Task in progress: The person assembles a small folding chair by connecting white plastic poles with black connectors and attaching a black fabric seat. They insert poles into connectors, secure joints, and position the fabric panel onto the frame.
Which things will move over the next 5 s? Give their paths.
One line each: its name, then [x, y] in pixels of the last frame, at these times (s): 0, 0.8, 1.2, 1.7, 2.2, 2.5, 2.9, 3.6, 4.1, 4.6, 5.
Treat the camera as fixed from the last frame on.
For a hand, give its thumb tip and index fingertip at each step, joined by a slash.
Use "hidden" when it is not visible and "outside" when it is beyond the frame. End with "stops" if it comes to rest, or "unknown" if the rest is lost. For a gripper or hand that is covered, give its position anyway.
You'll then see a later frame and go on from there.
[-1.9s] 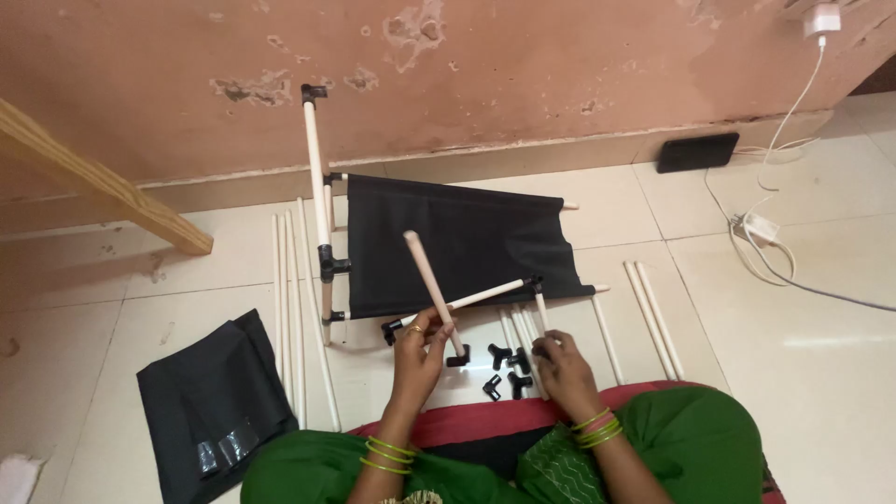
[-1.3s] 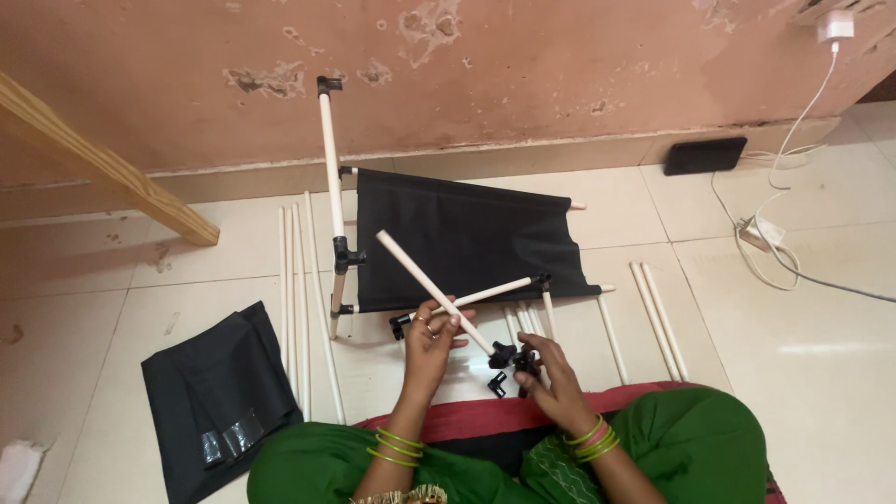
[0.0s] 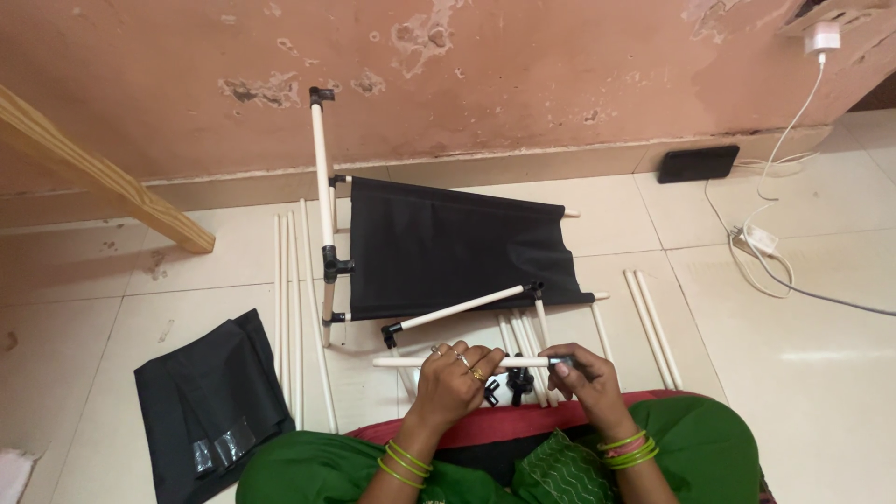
white plastic pole: [461, 361] [468, 355] [431, 335] [426, 310] [424, 340] [437, 344] [486, 354] [633, 300] [628, 320] stops
black plastic connector: [561, 363] [570, 358] [590, 343] [546, 357] [508, 367] [504, 377] hidden hidden hidden hidden hidden
short white plastic pole: [605, 340] [605, 340] [605, 340] [605, 340] [605, 340] [605, 340] [605, 340] [605, 340] [601, 336] [576, 345] [561, 369]
left hand: [502, 363]/[499, 354] [496, 359]/[486, 348] [443, 331]/[436, 322] [423, 319]/[425, 313] [421, 314]/[427, 316] [434, 318]/[440, 323] [479, 340]/[481, 337] [445, 333]/[449, 330] [436, 331]/[441, 327] stops
right hand: [559, 364]/[546, 357] [558, 362]/[549, 348] [581, 351]/[577, 330] [537, 363]/[536, 343] [504, 390]/[502, 372] [498, 386]/[500, 373] [496, 389]/[493, 369] [636, 326]/[644, 318] [602, 346]/[613, 340] [578, 351]/[581, 346] [562, 361]/[560, 349]

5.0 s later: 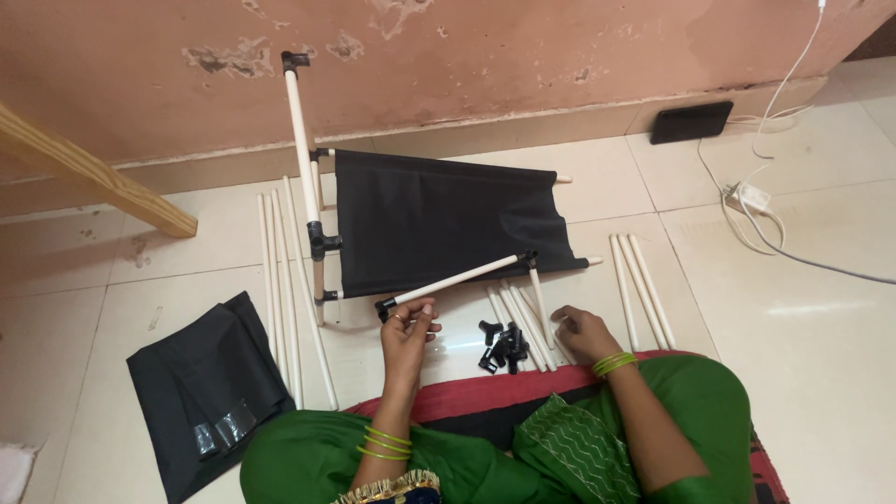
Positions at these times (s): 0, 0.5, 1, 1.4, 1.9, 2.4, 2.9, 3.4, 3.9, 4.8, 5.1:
white plastic pole: [456, 279] [456, 279] [456, 279] [458, 280] [468, 286] [478, 281] [475, 276] [467, 283] [423, 301] [418, 306] [408, 303]
black plastic connector: [528, 258] [528, 258] [528, 258] [529, 260] [541, 274] [567, 257] [570, 250] [559, 261] [504, 268] [502, 266] [486, 258]
black plastic connector: [384, 307] [384, 307] [384, 307] [386, 306] [394, 304] [390, 314] [370, 316] [367, 319] [340, 346] [342, 355] [341, 356]
short white plastic pole: [542, 308] [542, 308] [542, 308] [542, 308] [553, 321] [585, 312] [588, 313] [577, 323] [538, 337] [536, 325] [527, 324]
short white plastic pole: hidden hidden hidden [409, 365] [409, 360] [421, 357] [405, 363] [388, 369] [369, 376] [372, 380] [388, 393]
white plastic pole: [644, 293] [643, 283] [638, 284] [631, 280] [634, 295] stops
left hand: [428, 307]/[433, 303] [426, 308]/[430, 304] [420, 315]/[423, 310] [390, 317]/[389, 309] [394, 316]/[380, 307] [402, 311]/[394, 299] [444, 313]/[434, 282] [442, 309]/[421, 288] [432, 301]/[431, 286] [431, 304]/[429, 285] [421, 300]/[419, 281]
right hand: [559, 334]/[556, 321] [619, 301]/[658, 286] [630, 309]/[647, 299] [595, 290]/[615, 268] [546, 303]/[547, 292] [576, 289]/[572, 272] [576, 288]/[561, 281] [570, 299]/[555, 289] [534, 328]/[511, 318] [528, 324]/[532, 298] [549, 330]/[513, 330]

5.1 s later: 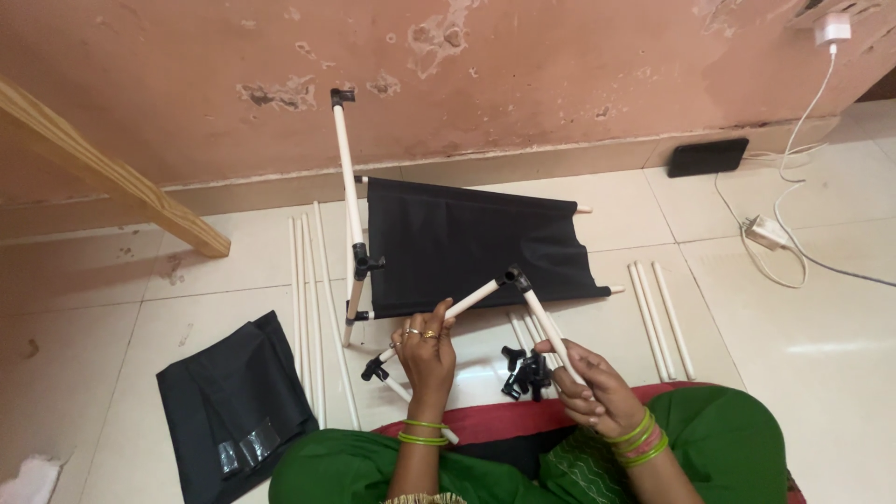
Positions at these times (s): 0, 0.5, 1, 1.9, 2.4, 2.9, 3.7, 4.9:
white plastic pole: [440, 321] [424, 314] [432, 317] [439, 325] [477, 338] [509, 340] [532, 269] [445, 362]
black plastic connector: [514, 279] [483, 264] [498, 272] [513, 288] [567, 322] [602, 337] [600, 191] [392, 385]
black plastic connector: [374, 370] [368, 376] [371, 372] [372, 369] [392, 363] [426, 359] [480, 352] [507, 331]
short white plastic pole: [557, 343] [575, 326] [566, 341] [561, 344] [568, 349] stops
short white plastic pole: [416, 409] [421, 408] [420, 386] [395, 375] [415, 370] [454, 391] [517, 374] [543, 375]
left hand: [450, 319]/[448, 300] [430, 315]/[429, 297] [441, 318]/[438, 301] [449, 325]/[448, 307] [489, 343]/[488, 322] [459, 336]/[449, 308] [469, 338]/[488, 319] [506, 352]/[493, 319]
right hand: [575, 351]/[540, 350] [578, 347]/[579, 338] [576, 361]/[583, 351] [568, 364]/[571, 348] [587, 352]/[594, 308] [618, 336]/[605, 321] [523, 386]/[520, 364] [541, 368]/[531, 383]

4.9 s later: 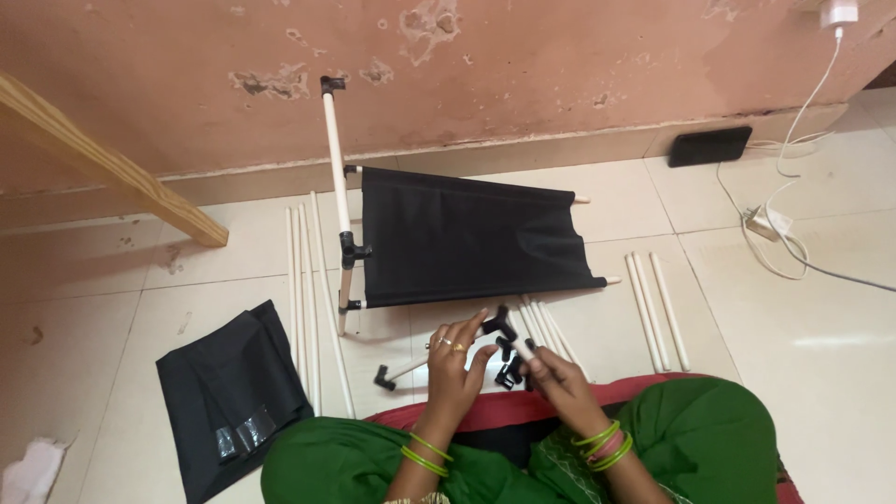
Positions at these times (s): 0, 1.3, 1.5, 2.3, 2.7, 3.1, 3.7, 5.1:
white plastic pole: [437, 354] [399, 351] [399, 351] [413, 346] [433, 349] [454, 338] [422, 327] [450, 329]
black plastic connector: [384, 377] [347, 381] [344, 381] [341, 363] [358, 348] [371, 346] [358, 368] [529, 372]
black plastic connector: [500, 323] [452, 314] [456, 312] [486, 318] [513, 346] [539, 327] [542, 344] hidden
short white plastic pole: [538, 367] [585, 324] [559, 331] [552, 324] hidden hidden hidden hidden
left hand: [499, 344]/[486, 311] [459, 318]/[447, 311] [460, 319]/[450, 309] [476, 335]/[480, 305] [486, 356]/[508, 321] [487, 339]/[485, 330] [441, 322]/[446, 301] [430, 311]/[418, 307]
right hand: [535, 360]/[525, 375] [584, 340]/[591, 330] [561, 350]/[568, 338] [535, 347]/[540, 331] [513, 357]/[513, 328] [540, 338]/[539, 317] [542, 350]/[542, 329] [524, 374]/[520, 351]

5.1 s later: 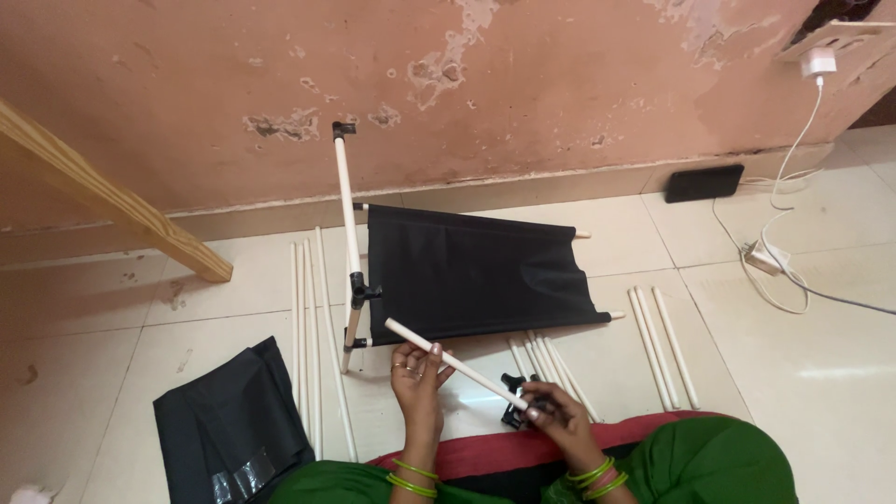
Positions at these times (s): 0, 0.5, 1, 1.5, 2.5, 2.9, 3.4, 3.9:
white plastic pole: [456, 364] [474, 356] [456, 390] [457, 399] [424, 379] [445, 368] [472, 374] [678, 310]
black plastic connector: [536, 409] [559, 376] [540, 378] [545, 375] hidden hidden hidden hidden
left hand: [436, 346]/[424, 342] [463, 356]/[472, 372] [510, 389]/[516, 369] [499, 382]/[511, 372] [452, 359]/[454, 337] [458, 360]/[453, 340] [448, 355]/[443, 338] [457, 359]/[451, 343]
right hand: [531, 411]/[526, 386] [571, 368]/[561, 352] [545, 380]/[536, 363] [549, 373]/[544, 363] [525, 424]/[512, 390] [517, 426]/[511, 387] [511, 421]/[507, 403] [679, 343]/[688, 337]

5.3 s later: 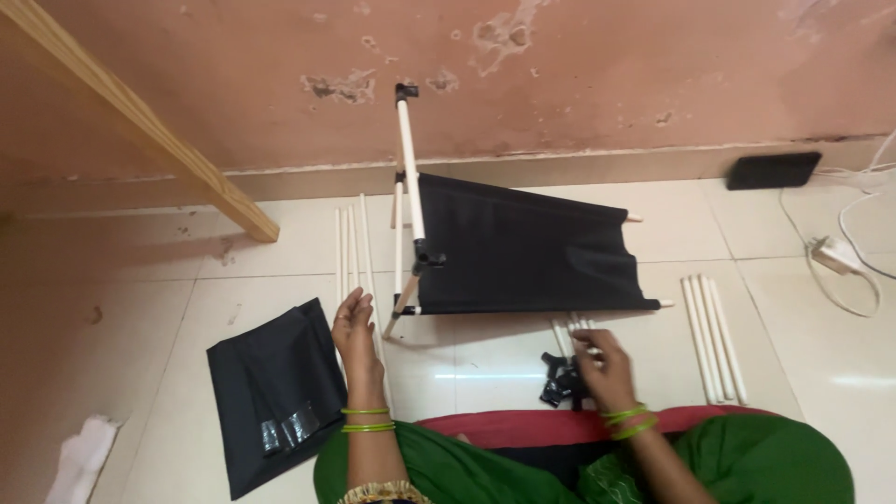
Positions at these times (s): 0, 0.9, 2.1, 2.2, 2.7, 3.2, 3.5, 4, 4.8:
left hand: [366, 297]/[362, 285] [389, 280]/[407, 302] [394, 283]/[407, 309] [396, 283]/[406, 312] [394, 283]/[405, 310] [416, 285]/[414, 276] [415, 282]/[413, 271] stops
right hand: [577, 345]/[572, 337] [390, 301]/[395, 297] [407, 298]/[405, 301] [401, 302]/[407, 305] [419, 284]/[431, 312] [438, 323]/[420, 289] [441, 294]/[421, 274] [406, 167]/[414, 152] [398, 157]/[403, 154]

